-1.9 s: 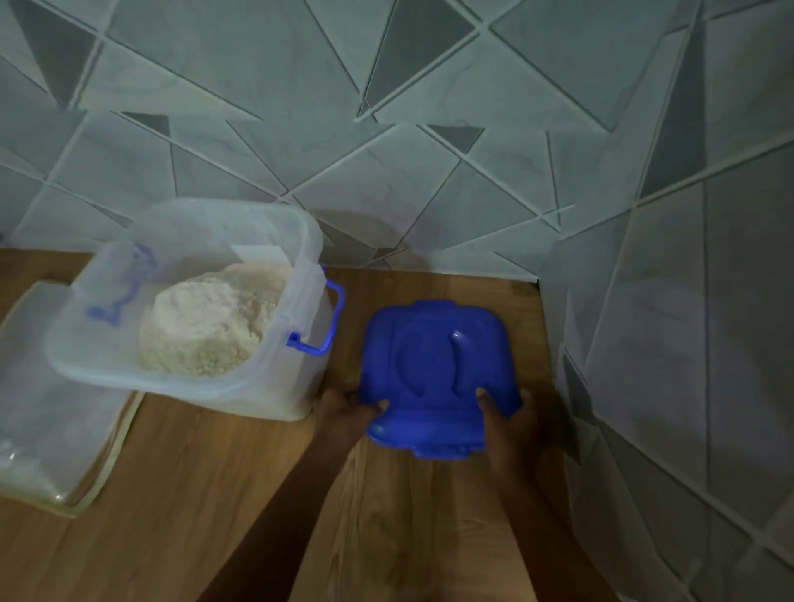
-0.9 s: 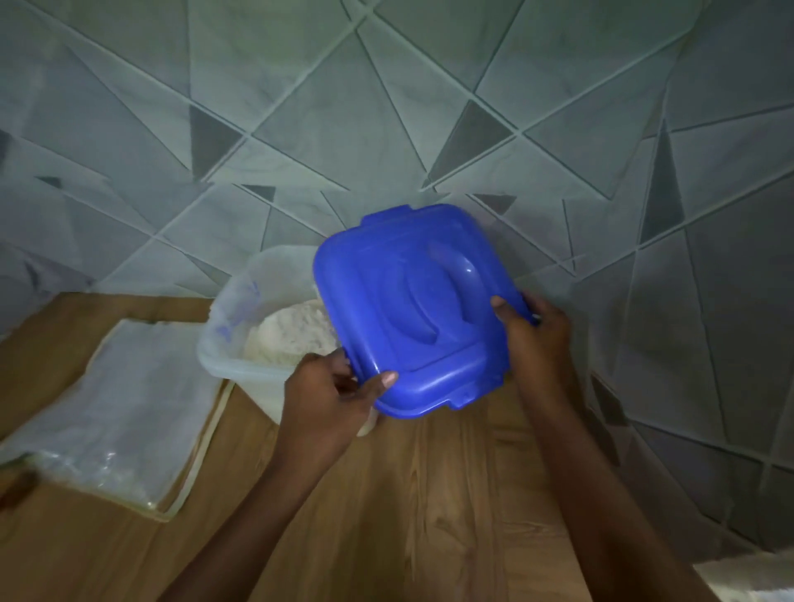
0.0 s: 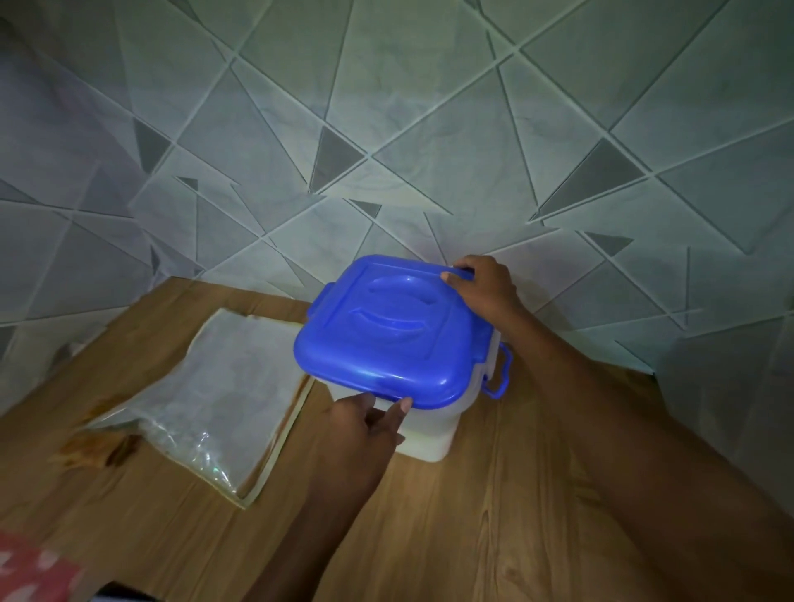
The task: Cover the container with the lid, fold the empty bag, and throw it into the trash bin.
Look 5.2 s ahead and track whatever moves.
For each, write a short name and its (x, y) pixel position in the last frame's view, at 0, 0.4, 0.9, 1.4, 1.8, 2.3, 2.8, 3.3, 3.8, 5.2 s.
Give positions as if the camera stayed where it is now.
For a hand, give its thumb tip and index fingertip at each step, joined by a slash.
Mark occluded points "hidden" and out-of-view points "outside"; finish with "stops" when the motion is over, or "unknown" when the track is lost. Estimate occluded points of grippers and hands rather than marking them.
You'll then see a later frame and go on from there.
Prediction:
blue plastic lid: (393, 326) (398, 328) (406, 327) (406, 327) (403, 328) (407, 328) (405, 327) (407, 328) (408, 327) (423, 302)
translucent flour container: (409, 416) (409, 416) (409, 416) (409, 416) (409, 416) (396, 406) (391, 410) (386, 411) (392, 411) (410, 381)
left hand: (408, 398)/(395, 420) (324, 319)/(300, 319) (349, 320)/(319, 313) (346, 305)/(325, 301) (363, 284)/(337, 292) (364, 285)/(338, 293) (364, 291)/(343, 291) (362, 294)/(355, 312) (360, 293)/(332, 313) (371, 301)/(346, 273)
right hand: (442, 274)/(453, 272) (459, 300)/(479, 299) (464, 312)/(476, 315) (490, 311)/(483, 341) (494, 314)/(496, 339) (456, 302)/(512, 319) (470, 299)/(479, 319) (465, 299)/(490, 321) (465, 302)/(491, 320) (468, 314)/(511, 305)

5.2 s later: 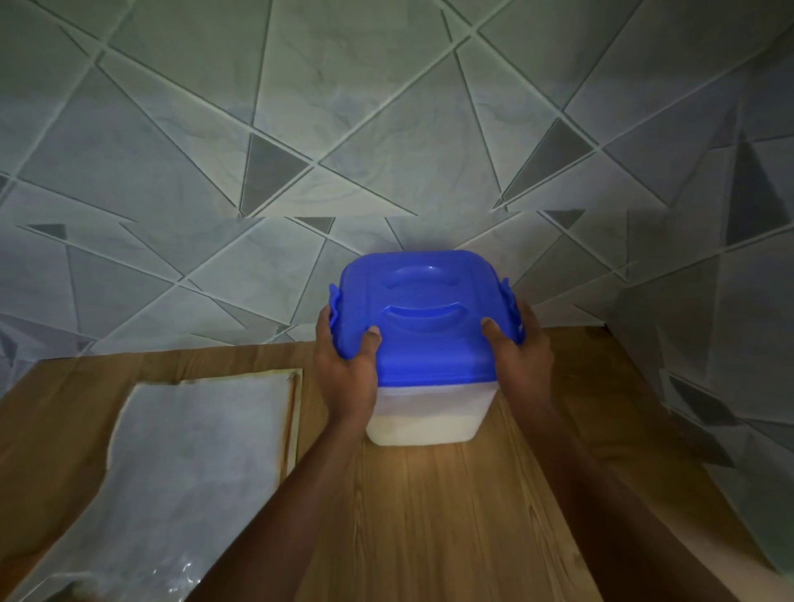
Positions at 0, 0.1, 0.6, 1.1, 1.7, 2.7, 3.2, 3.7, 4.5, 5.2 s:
translucent flour container: (426, 403) (430, 400) (428, 396) (430, 383) stops
empty printed plastic bag: (186, 478) (186, 478) (186, 478) (186, 478) (186, 478) (177, 491) (177, 481) (194, 521) (238, 485) (238, 534)
left hand: (373, 330)/(330, 305) (376, 327)/(332, 303) (378, 321)/(335, 301) (331, 413)/(313, 391) (232, 569)/(233, 548) outside/(126, 585) (67, 592)/(92, 570) outside/(43, 567) (106, 560)/(106, 573) outside/(128, 599)
right hand: (486, 318)/(518, 297) (487, 313)/(519, 293) (492, 309)/(521, 293) (435, 416)/(443, 402) (338, 528)/(327, 522) outside/(210, 580) (256, 567)/(250, 539) (259, 564)/(280, 515) (291, 522)/(324, 516) (280, 544)/(308, 536)

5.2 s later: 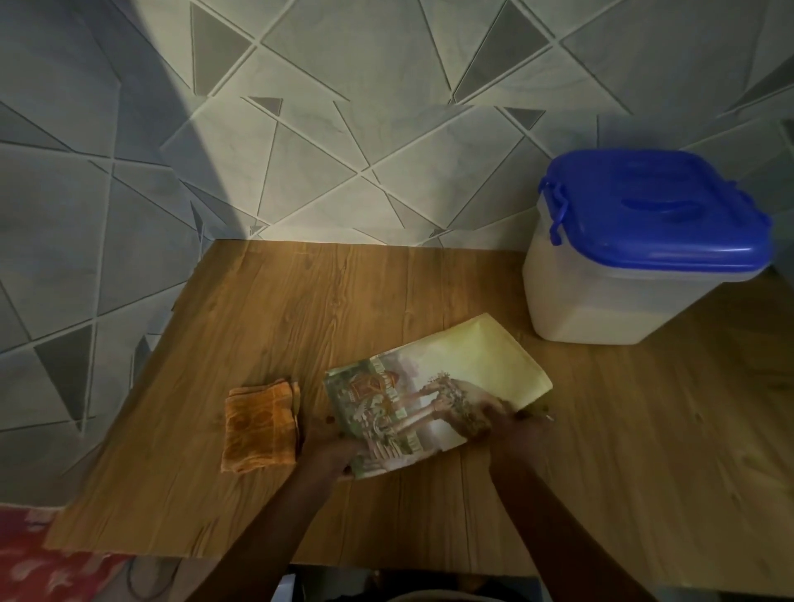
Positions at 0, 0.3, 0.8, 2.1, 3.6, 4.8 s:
empty printed plastic bag: (432, 395) (414, 404) (397, 410) (385, 405) outside (244, 599)
lavender plastic dustpan: (284, 588) (284, 588) (284, 588) (284, 588) (284, 588) outside
left hand: (378, 455)/(355, 426) (371, 454)/(351, 422) (294, 391)/(286, 361) (355, 436)/(326, 420) outside outside
right hand: (484, 404)/(501, 403) (443, 414)/(464, 396) (448, 410)/(455, 381) (444, 437)/(432, 415) outside outside/(282, 584)

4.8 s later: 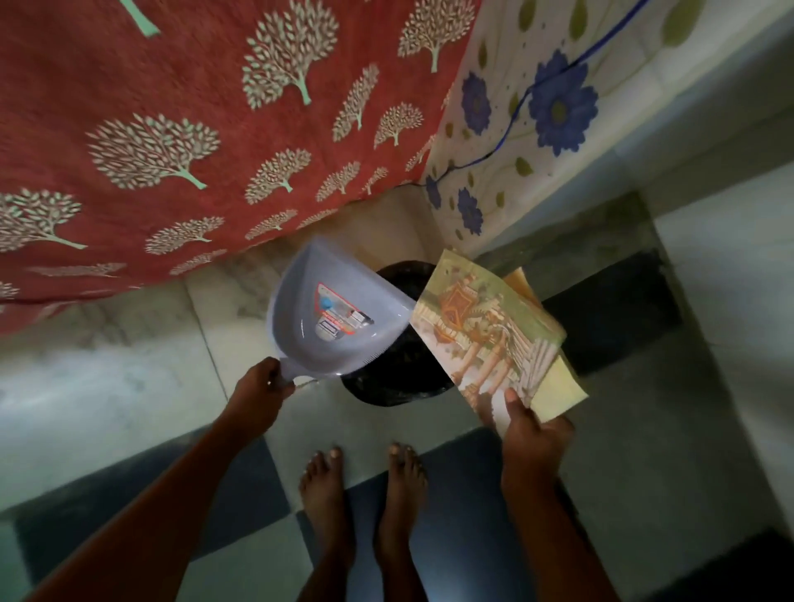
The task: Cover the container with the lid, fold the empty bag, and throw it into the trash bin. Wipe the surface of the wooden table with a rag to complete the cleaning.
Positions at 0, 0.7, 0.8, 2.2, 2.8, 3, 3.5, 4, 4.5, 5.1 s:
empty printed plastic bag: (494, 341) (439, 300) (441, 303) hidden hidden (418, 320) stops
lavender plastic dustpan: (335, 313) (372, 320) (373, 323) (596, 531) (708, 495) (740, 522) (783, 552) outside outside outside
left hand: (288, 389)/(287, 382) (314, 383)/(323, 374) (313, 383)/(322, 376) outside outside outside outside outside outside unknown
right hand: (509, 396)/(527, 384) (437, 331)/(441, 319) (446, 323)/(445, 319) unknown

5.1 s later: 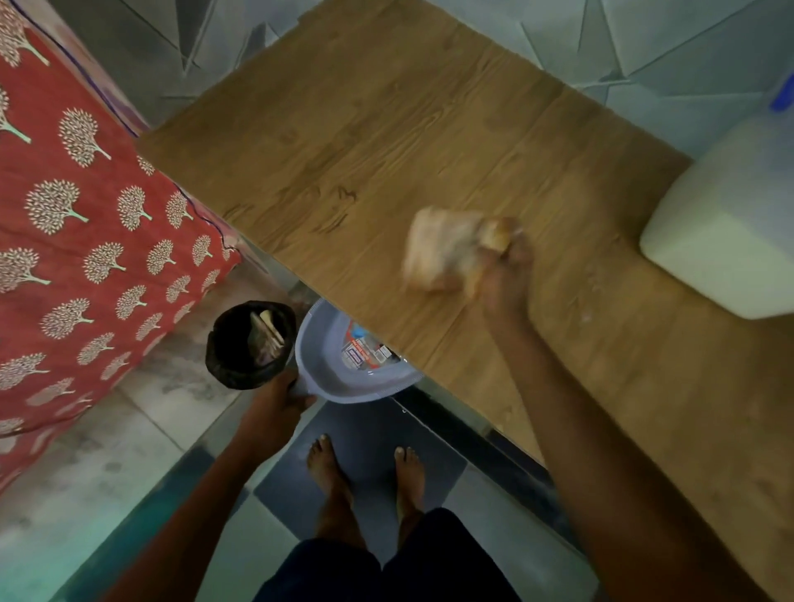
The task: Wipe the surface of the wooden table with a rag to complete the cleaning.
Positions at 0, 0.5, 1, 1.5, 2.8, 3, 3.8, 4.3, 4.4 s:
orange rag: (449, 248) (423, 310) (538, 258) (572, 285) (470, 418) (550, 444) (647, 464) (677, 495) (668, 556)
lavender plastic dustpan: (351, 357) (373, 371) (390, 382) (399, 389) (423, 431) (438, 436) (489, 479) (527, 495) (529, 510)
left hand: (309, 397)/(311, 378) (339, 409)/(340, 394) (362, 424)/(362, 406) (369, 435)/(367, 419) (395, 487)/(392, 475) (395, 502)/(393, 493) (447, 543)/(447, 529) (495, 557)/(494, 538) (506, 557)/(504, 539)
right hand: (470, 253)/(473, 240) (441, 303)/(433, 288) (519, 284)/(531, 252) (580, 290)/(586, 271) (468, 413)/(453, 389) (553, 417)/(558, 403) (657, 440)/(652, 421) (657, 480)/(634, 458) (647, 511)/(625, 494)

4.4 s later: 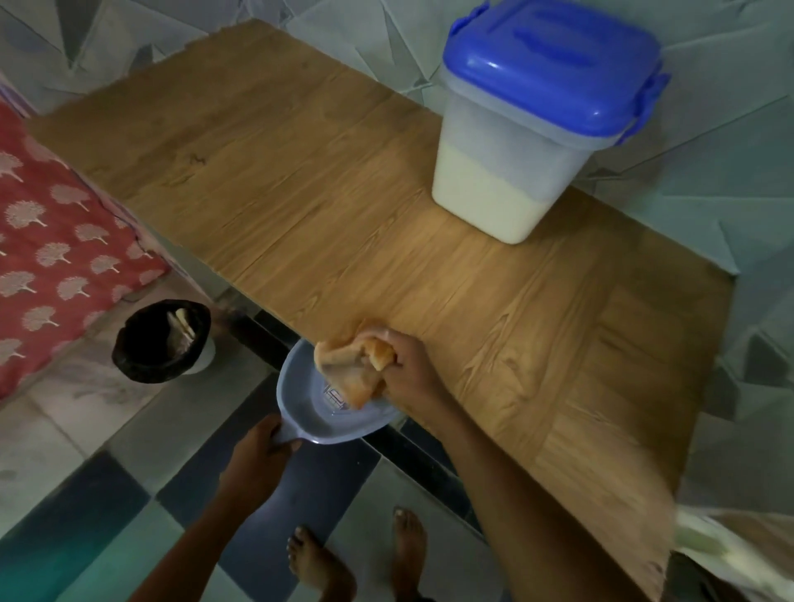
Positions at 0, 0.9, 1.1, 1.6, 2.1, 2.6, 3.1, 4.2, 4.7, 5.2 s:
orange rag: (352, 365) (509, 357) (626, 365) (535, 398) (461, 439) (635, 489) (646, 460) (423, 357) (385, 304) (246, 325)
lavender plastic dustpan: (325, 403) (381, 429) (395, 437) (411, 457) (428, 484) (456, 502) (458, 501) (368, 421) (328, 389) (268, 386)
left hand: (297, 442)/(298, 427) (346, 481)/(350, 465) (362, 486)/(366, 471) (374, 514)/(380, 500) (399, 547)/(400, 531) (417, 571)/(413, 562) (421, 567)/(418, 561) (338, 471)/(338, 465) (301, 443)/(304, 436) (241, 445)/(240, 431)
right hand: (376, 361)/(354, 344) (535, 356)/(535, 342) (630, 359)/(614, 355) (557, 402)/(557, 390) (476, 451)/(459, 434) (619, 497)/(606, 473) (676, 489)/(671, 466) (451, 351)/(445, 339) (411, 296)/(405, 279) (266, 326)/(260, 311)

